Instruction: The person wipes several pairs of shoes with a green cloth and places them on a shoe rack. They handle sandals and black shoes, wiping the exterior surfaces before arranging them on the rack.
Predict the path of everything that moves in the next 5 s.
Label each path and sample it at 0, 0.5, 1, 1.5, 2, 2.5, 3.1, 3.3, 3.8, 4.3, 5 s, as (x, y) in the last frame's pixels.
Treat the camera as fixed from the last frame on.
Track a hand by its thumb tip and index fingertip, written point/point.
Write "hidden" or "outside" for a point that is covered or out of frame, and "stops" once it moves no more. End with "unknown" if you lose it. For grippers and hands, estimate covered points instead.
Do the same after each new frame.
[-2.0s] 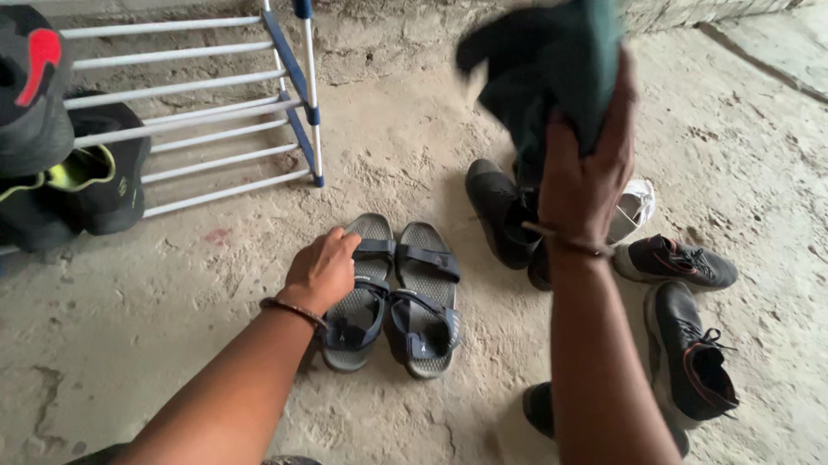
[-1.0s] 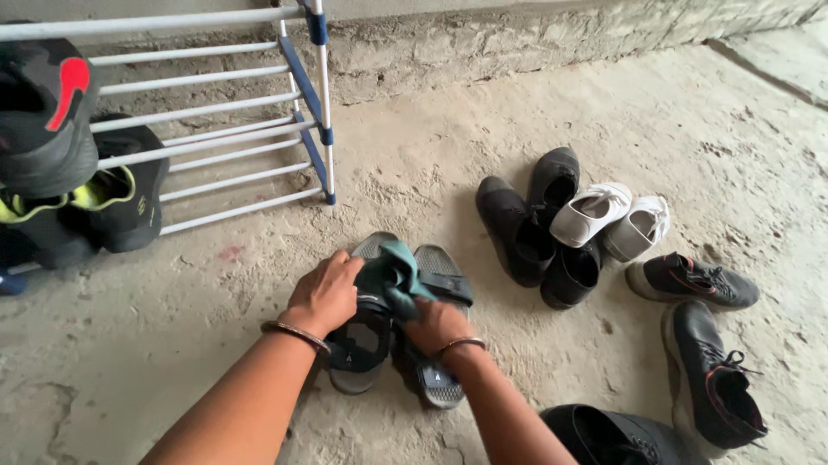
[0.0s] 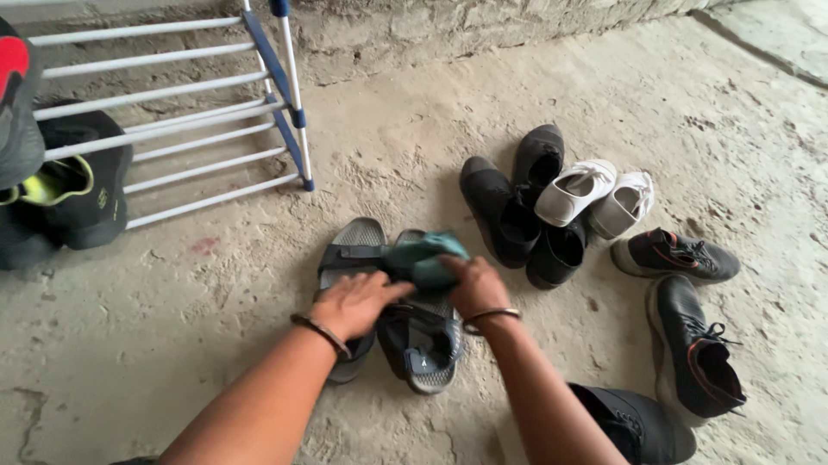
green cloth: (424, 260) (438, 266) (436, 278) (411, 261) (454, 269) (428, 271) (482, 196) (457, 202) (417, 299) (544, 83) (530, 103)
grey sandal with navy straps (left foot): (349, 278) (354, 276) (358, 304) (388, 378) (384, 376) (385, 375) (425, 306) (403, 267) (383, 268) (383, 270) (387, 275)
grey sandal with navy straps (right foot): (422, 323) (441, 315) (443, 328) (338, 325) (339, 308) (333, 301) (365, 345) (406, 340) (395, 345) stops
left hand: (367, 303)/(403, 286) (386, 311)/(409, 308) (402, 305)/(400, 311) (392, 310)/(387, 310) (408, 326)/(407, 302) (376, 347)/(402, 324) (415, 282)/(392, 261) (390, 264)/(371, 262) (363, 291)/(364, 301) (352, 286)/(348, 275) (357, 293)/(357, 281)
right hand: (460, 289)/(441, 261) (486, 291)/(469, 272) (482, 338)/(465, 302) (443, 314)/(424, 277) (479, 289)/(484, 256) (457, 312)/(437, 287) (511, 222)/(506, 174) (502, 205)/(490, 148) (436, 322)/(433, 292) (548, 174)/(564, 118) (513, 207)/(524, 170)

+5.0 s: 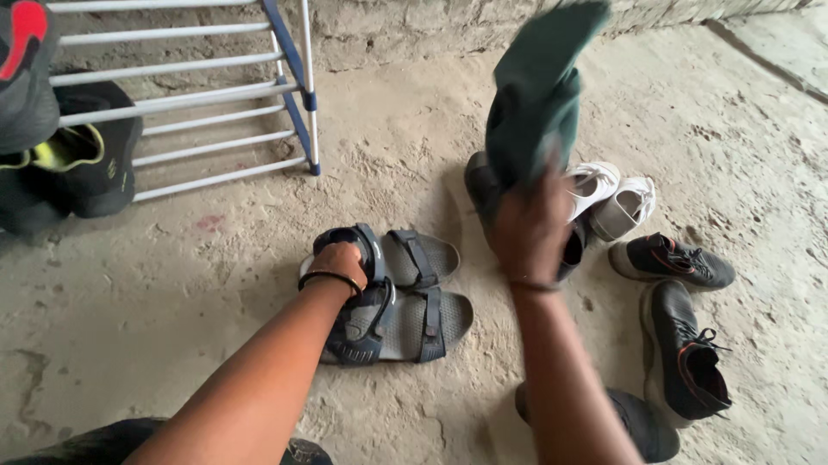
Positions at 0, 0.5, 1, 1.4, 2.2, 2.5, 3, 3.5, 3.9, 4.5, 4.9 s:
green cloth: (537, 97) (496, 270) (508, 272) stops
grey sandal with navy straps (left foot): (386, 260) (384, 261) (369, 271) (352, 268) (290, 305) (293, 292) (296, 278) (239, 248) (180, 215) (167, 137) (169, 136)
grey sandal with navy straps (right foot): (395, 325) (395, 325) (378, 350) (355, 345) (330, 305) (352, 278) (370, 266) (341, 230) (279, 198) (238, 107) (237, 114)
left hand: (355, 276)/(355, 264) (345, 275)/(344, 273) (330, 312)/(319, 289) (270, 292)/(265, 282) (255, 287)/(244, 270) (277, 299)/(271, 266) (286, 284)/(291, 263) (226, 249)/(232, 217) (169, 204)/(166, 182) (163, 140)/(149, 111) (178, 159)/(148, 122)
right hand: (515, 198)/(528, 162) (526, 308)/(530, 289) (420, 311)/(431, 273) (373, 298)/(344, 271) (353, 263)/(330, 259) (362, 287)/(373, 248) (390, 294)/(403, 270) (399, 250)/(386, 227) (343, 214)/(328, 193) (287, 122)/(281, 105) (274, 160)/(274, 122)

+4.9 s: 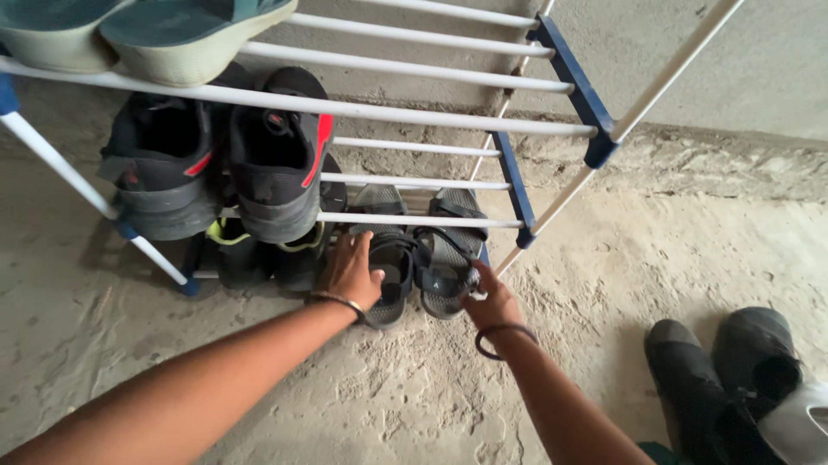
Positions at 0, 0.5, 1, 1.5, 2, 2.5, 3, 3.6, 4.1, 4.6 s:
grey sandal with navy straps (left foot): (383, 256) (383, 249) (399, 246) (387, 242) (388, 233) (392, 234) (395, 251) stops
grey sandal with navy straps (right foot): (450, 252) (456, 247) (457, 242) (451, 228) (449, 229) (450, 227) (451, 246) stops
black lace-up shoe (right foot): (699, 394) (699, 394) (699, 394) (699, 394) (699, 394) (699, 394) (699, 394) (699, 394) (701, 408) (616, 424)
left hand: (381, 276)/(371, 238) (386, 318)/(386, 274) (384, 275)/(378, 268) (371, 254)/(366, 244) (375, 250)/(372, 237) (389, 268)/(385, 245) (445, 323)/(436, 275) (583, 411)/(603, 387) (578, 437)/(572, 409) (560, 427)/(562, 388)
right hand: (463, 299)/(474, 260) (452, 318)/(457, 275) (458, 294)/(469, 267) (466, 272)/(466, 246) (465, 272)/(462, 252) (467, 273)/(462, 251) (494, 321)/(488, 299) (673, 457)/(673, 438) outside/(694, 463) (634, 457)/(631, 443)

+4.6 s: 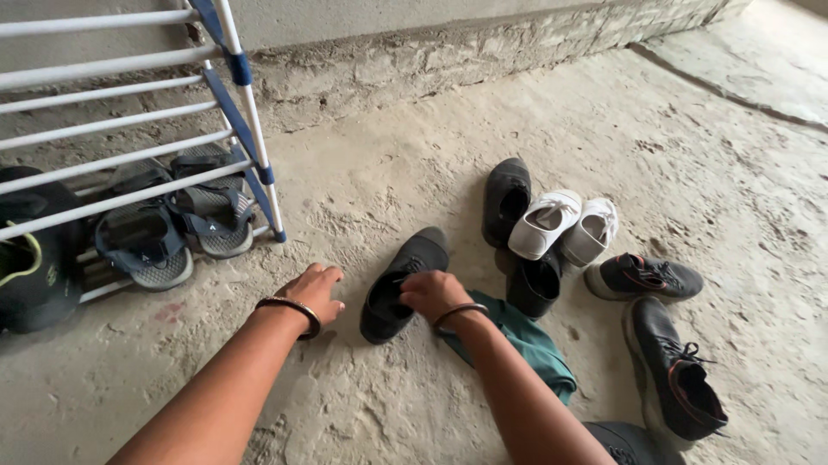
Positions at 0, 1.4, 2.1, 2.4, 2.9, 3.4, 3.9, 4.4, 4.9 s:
green cloth: (524, 342) (524, 342) (524, 342) (524, 342) (524, 342) (524, 342) (524, 342) (524, 342) (496, 349)
black lace-up shoe (right foot): (402, 284) (399, 303) (401, 300) (401, 300) (401, 300) (401, 300) (393, 306) (410, 205) (385, 337)
black lace-up shoe (left foot): (627, 446) (627, 446) outside (571, 399) (410, 260) (318, 315) (328, 310) (337, 232) (323, 332)
left hand: (340, 307)/(337, 277) (340, 311)/(344, 281) (366, 308)/(364, 283) (349, 312)/(346, 288) (306, 318)/(301, 296) (315, 335)/(301, 320) (326, 348)/(317, 345) (315, 292)/(313, 280) (321, 322)/(314, 319)
right hand: (403, 298)/(404, 290) (388, 345)/(389, 335) (550, 404)/(559, 400) (549, 336)/(550, 330) (396, 257)/(414, 200) (365, 320)/(360, 304) (415, 336)/(422, 322) (436, 276)/(436, 242) (439, 339)/(447, 306)

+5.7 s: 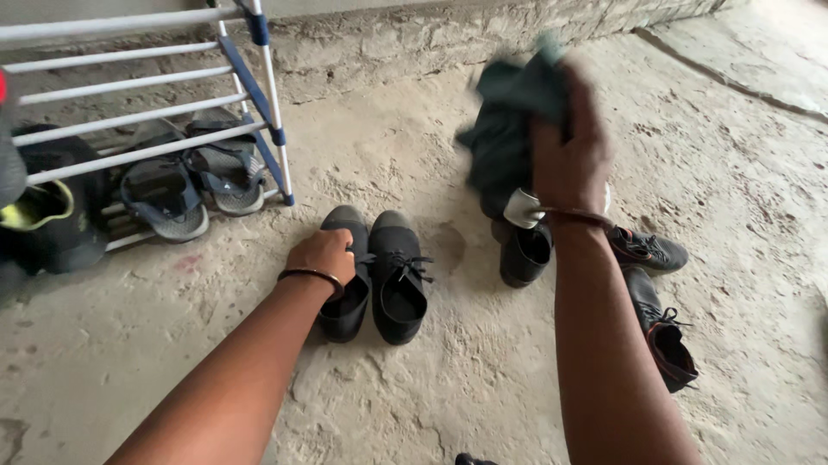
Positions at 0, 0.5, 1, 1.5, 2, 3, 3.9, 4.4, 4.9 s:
green cloth: (515, 129) (413, 250) (409, 253) (476, 262) (514, 280) stops
black lace-up shoe (right foot): (397, 275) (397, 275) (397, 275) (397, 275) (408, 271) (400, 290) (402, 288) (400, 296) (398, 294)
left hand: (348, 255)/(346, 245) (337, 254)/(336, 240) (331, 260)/(330, 244) (364, 263)/(370, 243) (361, 292)/(372, 269) (406, 280)/(407, 276) (401, 276)/(398, 277) (387, 279)/(386, 275) (401, 306)/(380, 290)
right hand: (537, 131)/(558, 77) (435, 272)/(430, 261) (450, 240)/(447, 228) (499, 253)/(496, 232) (421, 308)/(430, 277) (429, 285)/(423, 270) (440, 269)/(438, 269) (449, 298)/(444, 296) (420, 299)/(417, 280)

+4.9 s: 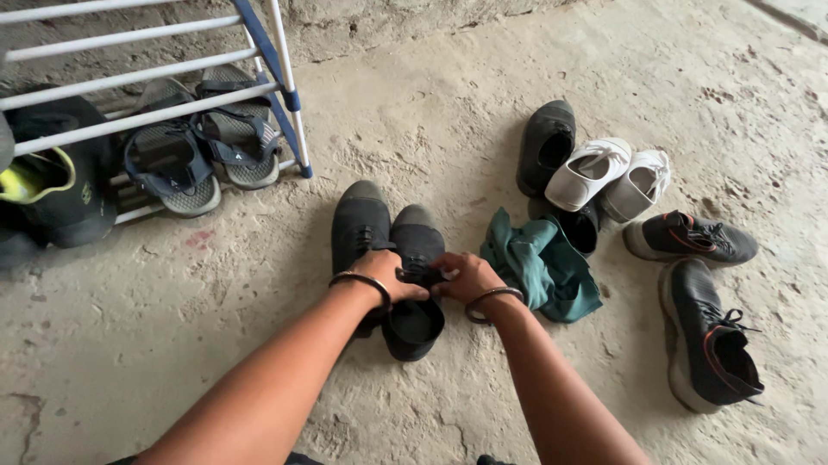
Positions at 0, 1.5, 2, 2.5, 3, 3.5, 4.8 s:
green cloth: (541, 267) (541, 267) (541, 267) (531, 274) (557, 218) (571, 198) (412, 259)
black lace-up shoe (left foot): (360, 245) (351, 250) (353, 255) (365, 249) (381, 315) (381, 315) (356, 257)
left hand: (418, 296)/(395, 277) (368, 272)/(346, 253) (352, 257)/(349, 249) (407, 249)/(405, 239) (503, 216)/(523, 149) (485, 141)/(461, 104) (360, 245)/(371, 240)
right hand: (438, 288)/(435, 266) (385, 250)/(376, 227) (396, 244)/(395, 239) (510, 287)/(508, 270) (619, 199)/(591, 157) (729, 153)/(682, 102) (427, 293)/(412, 258)

